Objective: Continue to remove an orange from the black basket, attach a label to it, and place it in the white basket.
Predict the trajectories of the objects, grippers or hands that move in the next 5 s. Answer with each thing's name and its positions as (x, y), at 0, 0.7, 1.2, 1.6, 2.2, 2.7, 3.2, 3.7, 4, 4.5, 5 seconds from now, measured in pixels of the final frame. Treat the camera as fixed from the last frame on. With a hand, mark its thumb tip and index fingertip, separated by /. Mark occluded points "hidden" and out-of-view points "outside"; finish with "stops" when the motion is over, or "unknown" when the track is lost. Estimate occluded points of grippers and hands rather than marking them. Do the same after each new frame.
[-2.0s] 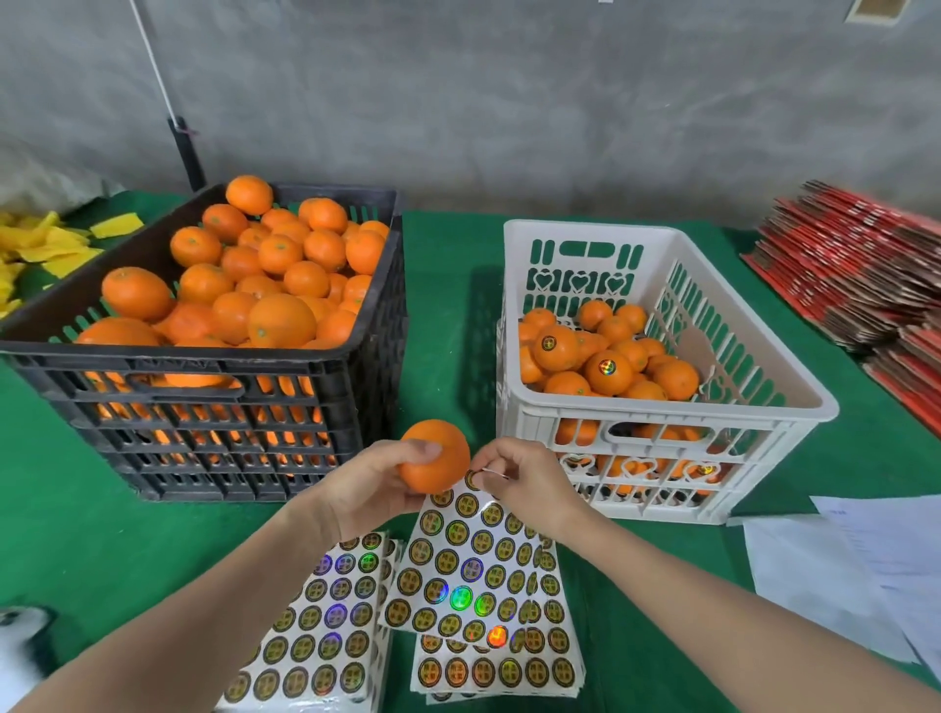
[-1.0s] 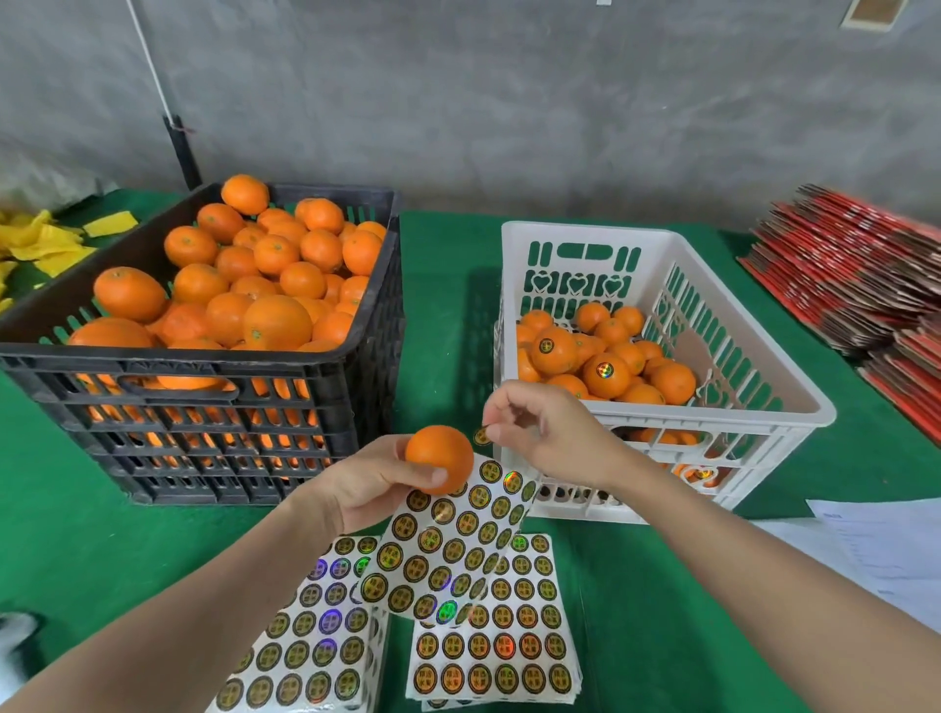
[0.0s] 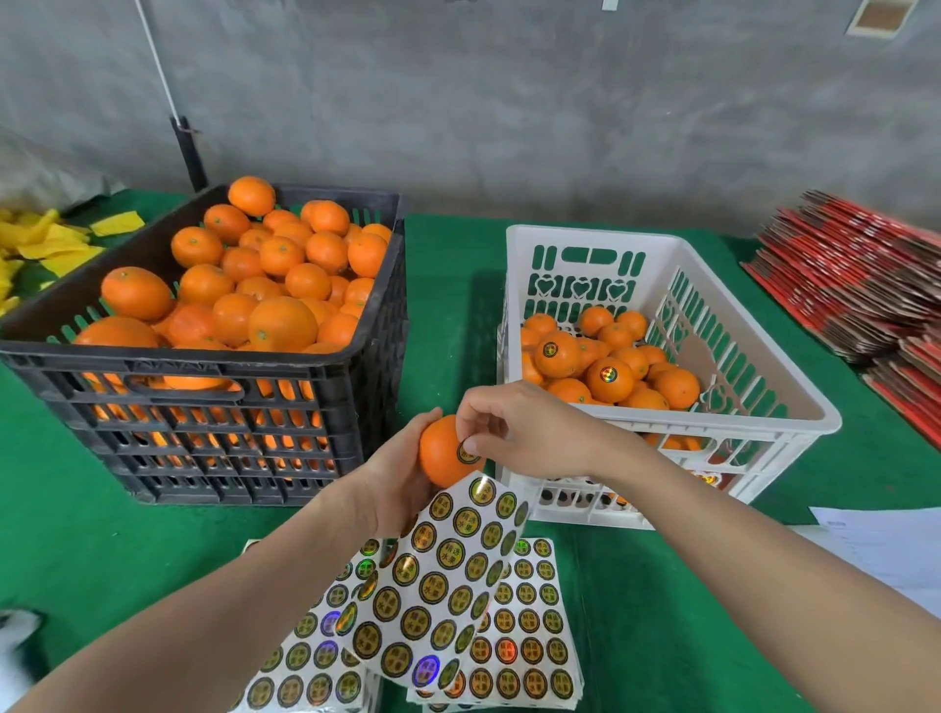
sticker sheet: (434, 581) (432, 583) (462, 504) (463, 481) (432, 507) (433, 514) (405, 484) (442, 538) (441, 577) (461, 588) (461, 588)
orange: (450, 451) (462, 449) (577, 317) (635, 353) hidden hidden hidden hidden hidden hidden hidden
large orange: (282, 325) (282, 325) (282, 325) (282, 325) (282, 325) (282, 325) (282, 325) (285, 324) (280, 243) (404, 347) (457, 369)
round holographic sticker: hidden hidden hidden hidden (481, 413) (472, 415) (449, 327) (424, 376) (427, 422) (476, 318) (479, 354)
left hand: (444, 411)/(474, 453) (457, 408)/(483, 461) (451, 372)/(481, 434) (454, 411)/(467, 415) (447, 415)/(472, 429) (435, 412)/(466, 429) (420, 386)/(424, 404) (297, 352)/(270, 317) (287, 223)/(279, 227) (380, 305)/(427, 335) (448, 343)/(483, 364)
right hand: (462, 440)/(461, 441) (472, 430)/(462, 381) (565, 315)/(578, 299) (617, 374)/(629, 356) (468, 411)/(451, 397) (473, 406)/(463, 401) (466, 393)/(454, 321) (459, 434)/(437, 374) (462, 479)/(432, 417) (503, 319)/(495, 311) (484, 338)/(478, 344)

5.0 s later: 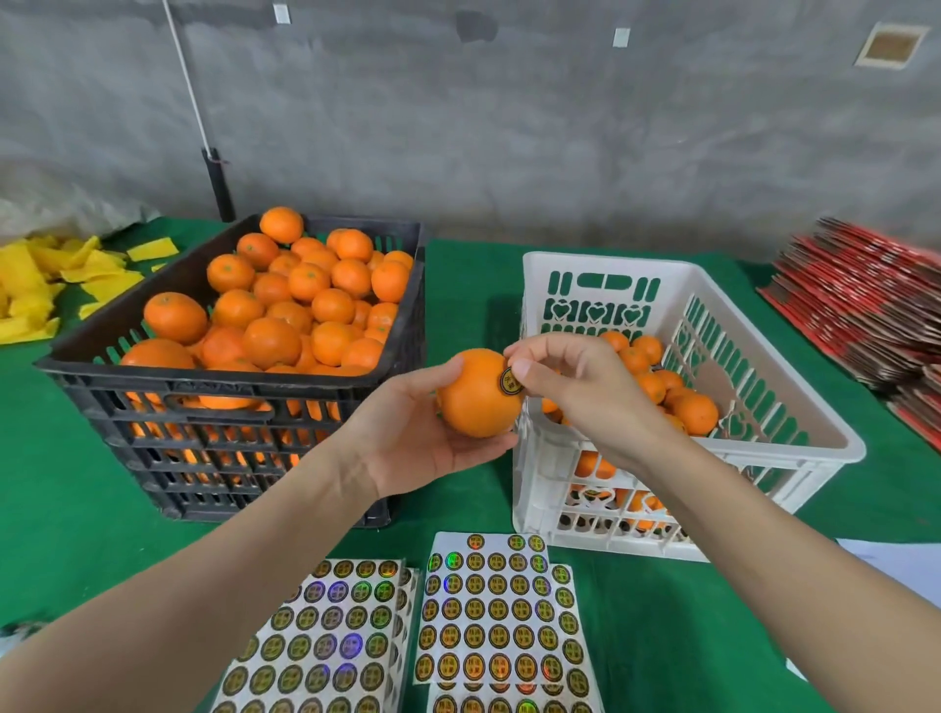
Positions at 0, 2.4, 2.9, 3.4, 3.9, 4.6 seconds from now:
sticker sheet: (488, 609) (488, 614) (479, 603) (473, 604) (450, 590) (433, 584)
large orange: (479, 393) (641, 370) stops
orange: (363, 354) (348, 291) (451, 468) (443, 488) (426, 465) (433, 463)
round holographic sticker: (510, 381) (659, 367) stops
round holographic sticker: hidden hidden hidden (475, 516) (470, 489) (476, 493)
left hand: (474, 368)/(505, 388) (373, 284)/(335, 268) (461, 454)/(455, 475) (453, 475)/(465, 472) (423, 455)/(456, 456) (437, 454)/(465, 472)
right hand: (508, 363)/(503, 370) (476, 536)/(483, 534) (478, 530)/(473, 516) (480, 506)/(471, 500) (475, 491)/(476, 476) (482, 487)/(472, 481)

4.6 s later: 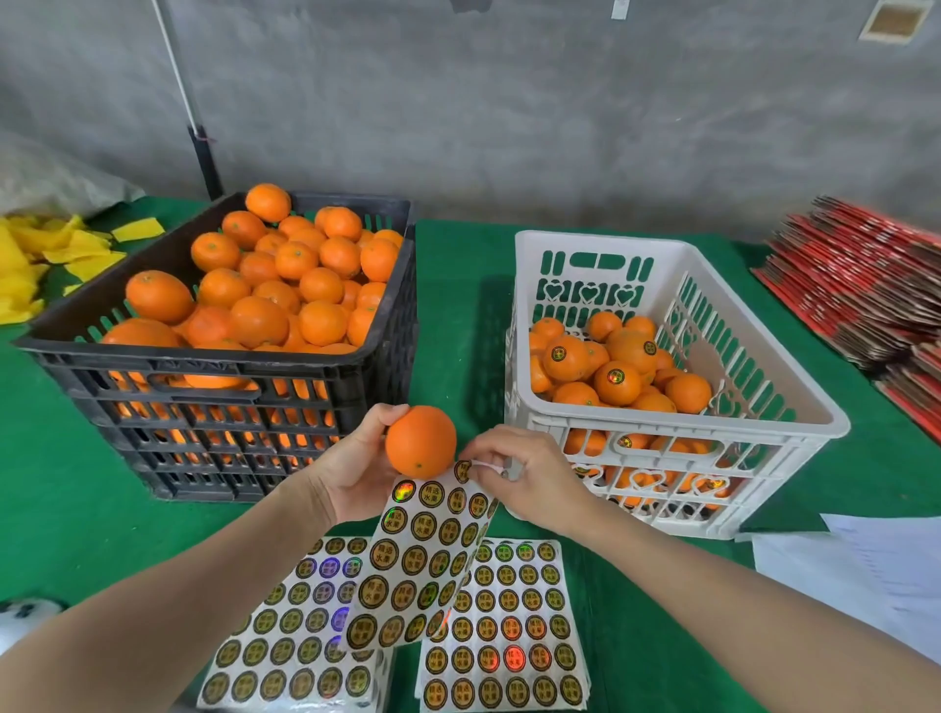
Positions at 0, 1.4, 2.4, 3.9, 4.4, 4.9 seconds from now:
sticker sheet: (421, 559) (421, 536) (422, 474) (439, 509) (462, 526) (476, 609)
orange: (421, 441) (451, 441) hidden hidden hidden hidden
round holographic sticker: (463, 470) (460, 446) hidden hidden hidden hidden
round holographic sticker: hidden hidden (485, 368) (444, 343) (445, 371) (453, 450)
left hand: (422, 431)/(453, 450) (443, 427)/(474, 444) (433, 393)/(466, 387) (421, 391)/(431, 406) unknown
right hand: (470, 465)/(460, 459) (438, 460)/(433, 401) (488, 371)/(478, 343) (447, 412)/(444, 341) (454, 432)/(447, 370) (480, 503)/(450, 446)

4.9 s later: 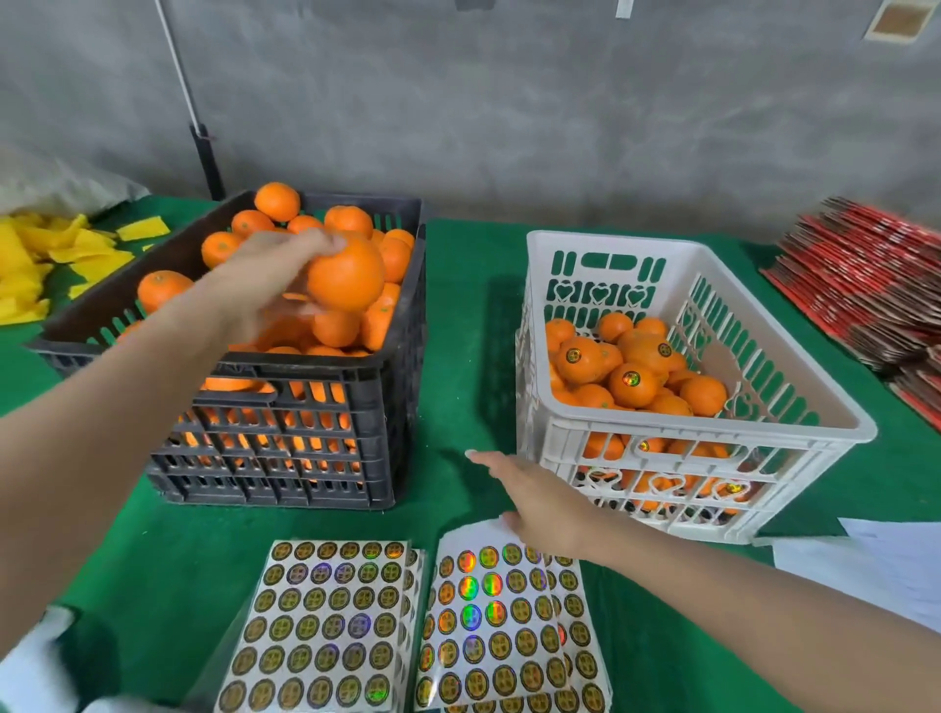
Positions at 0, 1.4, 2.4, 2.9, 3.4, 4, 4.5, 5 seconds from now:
sticker sheet: (493, 615) (494, 610) (494, 610) (494, 610) (494, 610) (493, 630) (473, 595) (417, 598)
orange: (344, 272) (509, 421) (510, 378) (638, 385) hidden hidden hidden hidden
orange: hidden hidden hidden (300, 328) (338, 324) (483, 369) (472, 480) (456, 467)
round holographic sticker: (470, 454) (537, 417) (524, 381) hidden hidden hidden hidden hidden
left hand: (346, 236)/(344, 243) (507, 403)/(531, 391) (495, 359)/(531, 354) (328, 254)/(330, 243) (330, 323)/(323, 305) (501, 394)/(496, 358) (493, 480)/(476, 517) (476, 466)/(480, 456)
right hand: (499, 508)/(468, 449) (528, 400)/(531, 407) (486, 417)/(487, 331) (620, 391)/(627, 384) (480, 383)/(465, 349) (511, 532)/(517, 545) (548, 505)/(540, 494) (537, 514)/(520, 495)

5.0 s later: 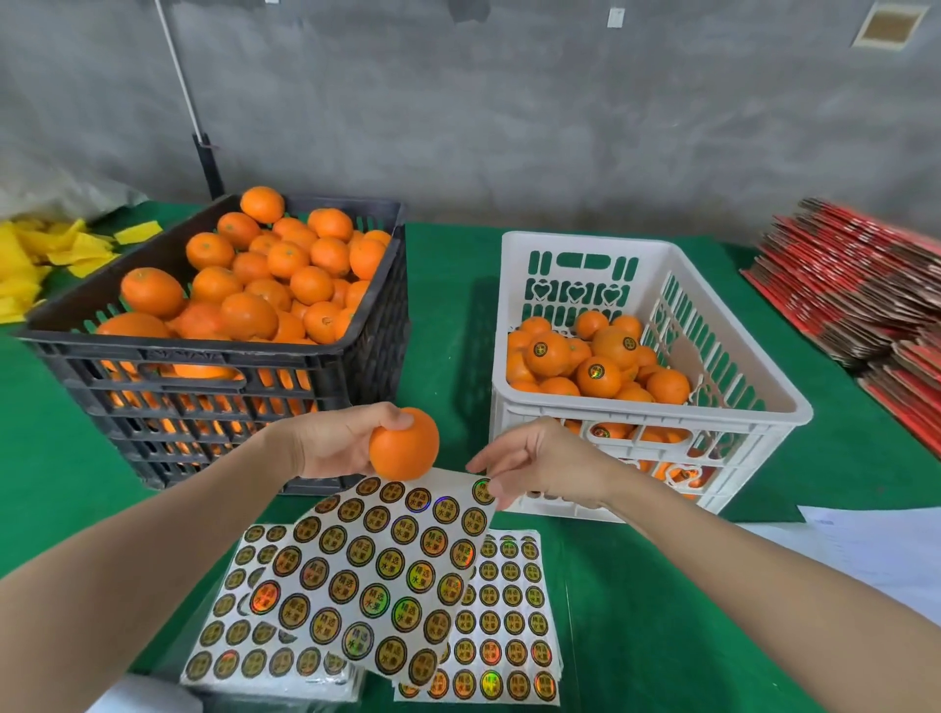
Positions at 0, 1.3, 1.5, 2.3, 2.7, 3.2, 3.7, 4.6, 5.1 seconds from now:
sticker sheet: (375, 573) (436, 605) (436, 605) (436, 605) (436, 605) (436, 605) (436, 605) (463, 562) (448, 535)
orange: (403, 444) (415, 425) (426, 420) (434, 392) (548, 304) hidden hidden hidden hidden
orange: (249, 318) (249, 318) (249, 318) (249, 318) (249, 318) (250, 295) (252, 272) (453, 476) (437, 442)
round holographic sticker: (484, 491) (485, 439) (463, 423) (444, 399) hidden hidden hidden hidden hidden
left hand: (409, 436)/(435, 438) (416, 395)/(444, 421) (429, 386)/(450, 413) (435, 365)/(461, 377) (357, 209)/(375, 224) unknown
right hand: (484, 491)/(467, 472) (484, 435)/(479, 430) (463, 415)/(456, 415) (433, 391)/(439, 330) (535, 312)/(550, 306) (503, 306)/(512, 275) (422, 454)/(424, 442) (478, 484)/(485, 448) (479, 470)/(463, 457)

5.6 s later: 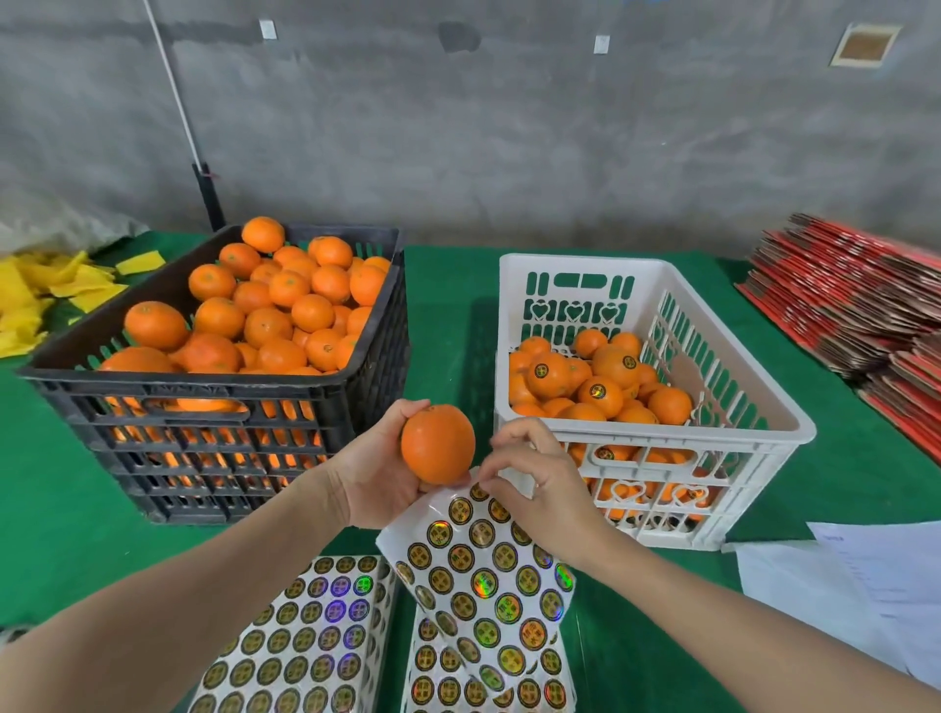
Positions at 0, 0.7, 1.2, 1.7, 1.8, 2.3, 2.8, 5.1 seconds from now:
sticker sheet: (478, 576) (439, 537) (463, 518) (470, 528) (472, 525) (507, 486) (502, 508) (455, 618)
orange: (438, 444) (459, 445) (460, 450) (466, 443) (465, 438) (612, 341) hidden hidden
round holographic sticker: (479, 491) (476, 354) (484, 452) (483, 441) (478, 440) (620, 344) hidden hidden
round holographic sticker: hidden hidden hidden hidden hidden hidden (483, 445) (451, 467)
left hand: (433, 406)/(472, 460) (454, 402)/(483, 459) (459, 478)/(479, 469) (468, 467)/(488, 467) (463, 457)/(484, 462) (490, 419)/(500, 426) (466, 438)/(495, 422) unknown
right hand: (481, 479)/(474, 477) (449, 482)/(473, 358) (482, 445)/(484, 450) (479, 430)/(483, 426) (473, 426)/(488, 379) (597, 356)/(617, 326) (492, 426)/(493, 427) (481, 527)/(449, 460)

